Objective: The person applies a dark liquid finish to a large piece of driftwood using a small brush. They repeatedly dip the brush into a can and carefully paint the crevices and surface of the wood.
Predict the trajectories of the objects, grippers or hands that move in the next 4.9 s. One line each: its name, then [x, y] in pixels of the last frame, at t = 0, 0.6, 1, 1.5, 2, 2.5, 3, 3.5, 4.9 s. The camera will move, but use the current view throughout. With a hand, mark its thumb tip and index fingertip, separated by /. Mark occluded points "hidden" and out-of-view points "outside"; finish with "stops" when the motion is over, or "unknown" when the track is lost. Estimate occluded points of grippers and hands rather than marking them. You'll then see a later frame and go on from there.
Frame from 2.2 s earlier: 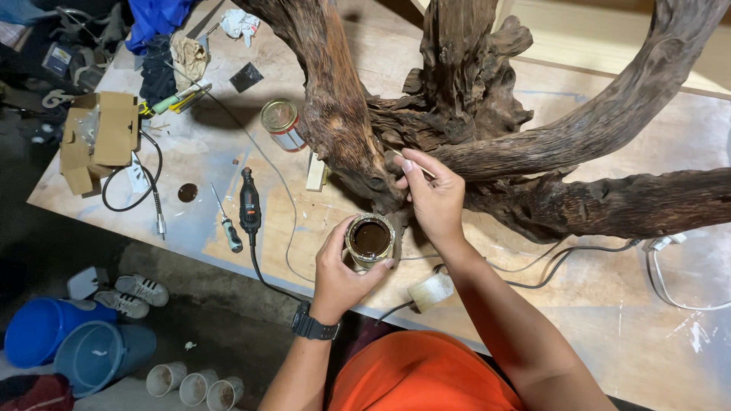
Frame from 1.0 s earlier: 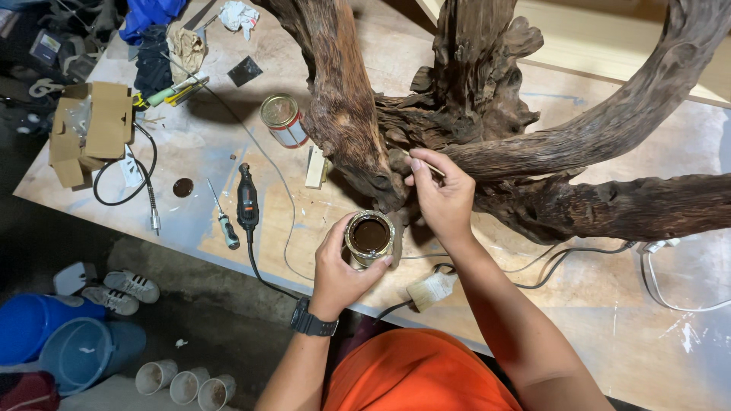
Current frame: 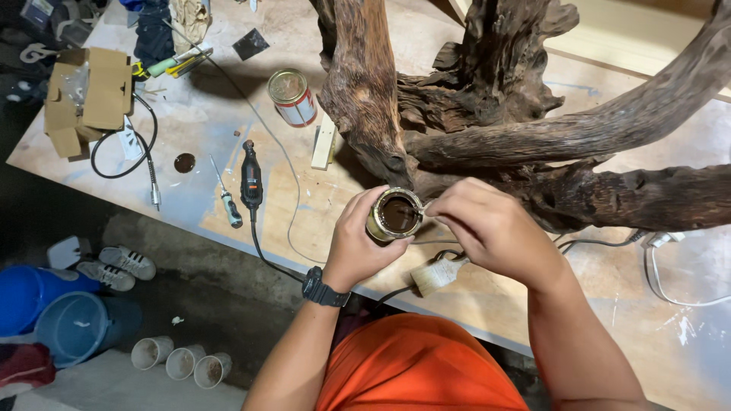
small open can of dark wood finish: [395, 216] [397, 216] [399, 205] [400, 196] [388, 207] [387, 208] stops
thin small paintbrush: [429, 213] [432, 214] [448, 202] [460, 177] [431, 143] [430, 148] [429, 144] [433, 150] [434, 152]
left hand: [408, 236]/[388, 187] [408, 236]/[393, 187] [411, 228]/[392, 176] [415, 219]/[393, 168] [401, 229]/[379, 179] [401, 230]/[379, 180] [403, 234]/[381, 183] stops
right hand: [436, 212]/[430, 219] [435, 212]/[427, 216] [458, 206]/[452, 198] [468, 180]/[463, 170] [437, 147]/[436, 138] [437, 151]/[435, 143] [436, 145]/[434, 138] [440, 152]/[438, 144] [441, 153]/[437, 146]

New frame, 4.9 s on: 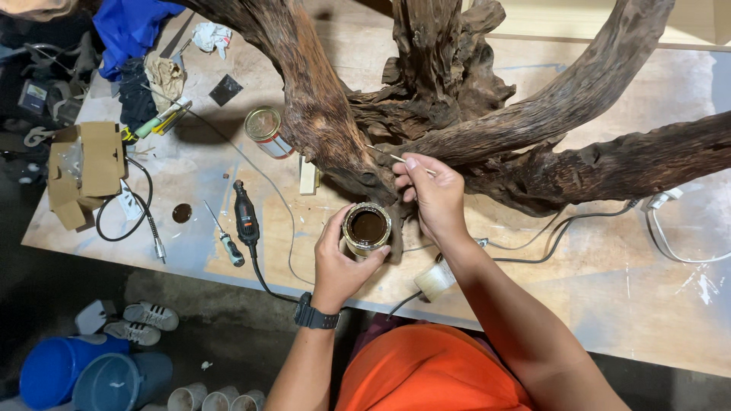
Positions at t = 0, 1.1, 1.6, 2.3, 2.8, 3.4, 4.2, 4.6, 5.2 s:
small open can of dark wood finish: [367, 228] [365, 229] [370, 226] [367, 222] [361, 214] [358, 216] [358, 216] [356, 217] [372, 220]
thin small paintbrush: [402, 160] [406, 167] [399, 219] [390, 218] [411, 183] [383, 143] [379, 148] [381, 147] [427, 199]
left hand: [386, 249]/[356, 206] [383, 249]/[353, 205] [385, 246]/[359, 202] [381, 242]/[355, 198] [379, 234]/[349, 191] [376, 234]/[344, 192] [374, 234]/[344, 192] [374, 235]/[343, 193] [388, 239]/[360, 196]
right hand: [408, 160]/[405, 154] [413, 167]/[409, 161] [409, 219]/[396, 221] [396, 219]/[385, 220] [420, 186]/[411, 175] [393, 150]/[389, 139] [395, 155]/[387, 146] [393, 151]/[384, 143] [437, 204]/[434, 193]

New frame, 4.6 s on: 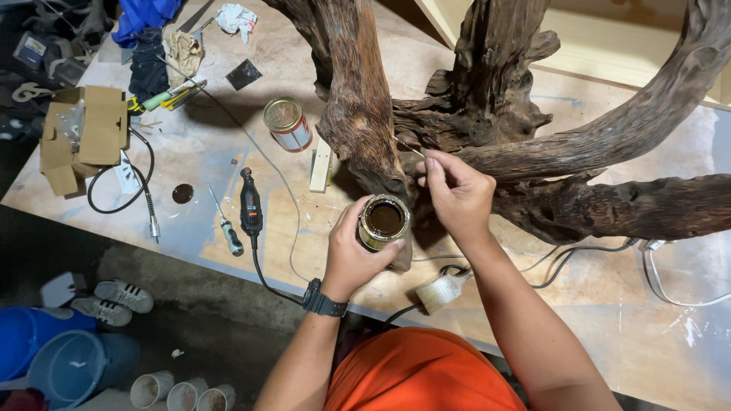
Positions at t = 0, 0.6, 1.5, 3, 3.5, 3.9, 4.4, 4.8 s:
small open can of dark wood finish: [383, 221] [398, 226] [414, 236] [416, 232] [410, 225] [408, 221] [397, 227] [393, 230]
thin small paintbrush: [420, 155] [457, 212] [472, 214] [467, 212] [466, 204] [453, 199] [440, 180] [431, 176]
left hand: [398, 242]/[372, 196] [412, 247]/[390, 201] [429, 257]/[407, 209] [432, 252]/[407, 206] [427, 247]/[400, 205] [427, 241]/[400, 200] [416, 246]/[387, 206] [412, 249]/[384, 209]
right hand: [432, 161]/[424, 151] [466, 219]/[463, 207] [488, 222]/[489, 211] [467, 214]/[463, 208] [467, 203]/[462, 196] [468, 198]/[462, 192] [447, 181]/[444, 175] [441, 177]/[437, 171]

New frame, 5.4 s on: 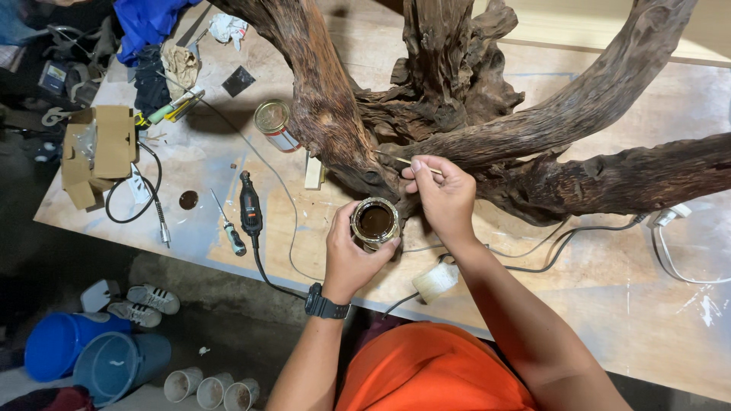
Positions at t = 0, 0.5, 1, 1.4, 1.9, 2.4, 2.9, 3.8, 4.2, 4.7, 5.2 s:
small open can of dark wood finish: [373, 223] [374, 226] [374, 226] [376, 225] [376, 226] [376, 226] [371, 222] [369, 222] [371, 221] [376, 217] [384, 206]
thin small paintbrush: [409, 162] [408, 166] [409, 171] [416, 171] [414, 173] [421, 178] [428, 192] [386, 218] [391, 216] [410, 208] [424, 177]
left hand: [394, 240]/[363, 203] [393, 243]/[362, 205] [395, 243]/[364, 205] [395, 244]/[366, 205] [395, 244]/[365, 206] [395, 244]/[365, 206] [386, 243]/[359, 203] [381, 241]/[358, 199] [384, 239]/[362, 197] [392, 236]/[366, 194] [403, 223]/[371, 185]
right hand: [416, 163]/[412, 156] [412, 165]/[408, 159] [418, 171]/[415, 166] [426, 171]/[421, 165] [423, 173]/[419, 168] [430, 178]/[427, 171] [439, 198]/[443, 184] [395, 217]/[387, 216] [398, 216]/[390, 216] [416, 210]/[406, 206] [436, 182]/[434, 172]

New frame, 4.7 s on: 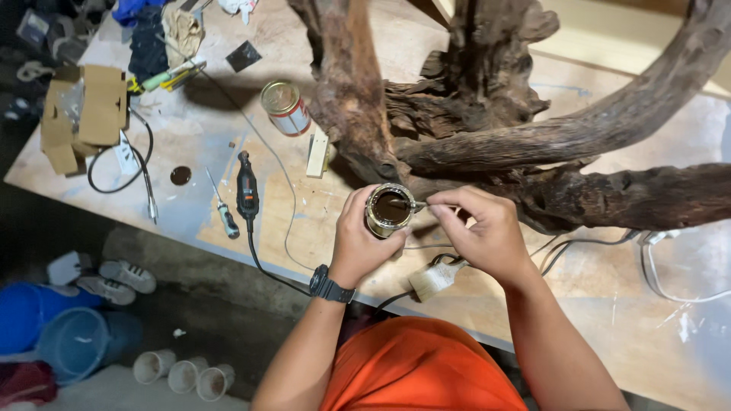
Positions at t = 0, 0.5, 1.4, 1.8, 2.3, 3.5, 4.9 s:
small open can of dark wood finish: [388, 210] [397, 200] [384, 208] [382, 209] [381, 213] [380, 213] [459, 237]
thin small paintbrush: [429, 204] [439, 174] [433, 170] [428, 165] [424, 168] [426, 172] [530, 286]
left hand: [403, 231]/[381, 186] [414, 219]/[386, 177] [402, 227]/[375, 187] [400, 229]/[373, 189] [400, 232]/[373, 191] [397, 233]/[371, 192] [463, 265]/[463, 214]
right hand: [435, 206]/[426, 202] [452, 181]/[450, 170] [441, 173]/[439, 165] [433, 168]/[431, 159] [433, 173]/[431, 165] [431, 176]/[429, 166] [521, 287]/[524, 270]

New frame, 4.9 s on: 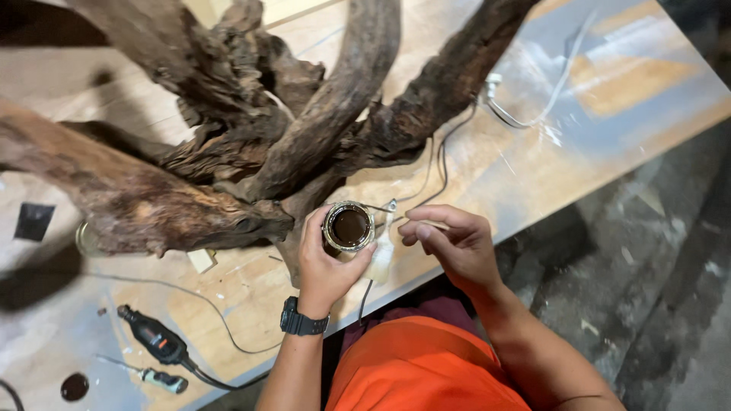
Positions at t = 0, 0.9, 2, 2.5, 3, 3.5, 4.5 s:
small open can of dark wood finish: [347, 228] [404, 237] [423, 227] [425, 224] [423, 226] [420, 228] [362, 231]
thin small paintbrush: [423, 221] [480, 208] [500, 210] [503, 205] [502, 205] [464, 232] [405, 227]
left hand: [371, 245]/[333, 209] [425, 255]/[393, 209] [442, 246]/[413, 198] [444, 244]/[415, 196] [443, 243]/[412, 196] [433, 244]/[412, 199] [389, 244]/[348, 206]
right hand: [417, 229]/[409, 214] [499, 210]/[492, 202] [516, 211]/[510, 203] [517, 207]/[511, 199] [517, 203]/[510, 195] [462, 226]/[446, 216] [409, 225]/[397, 225]

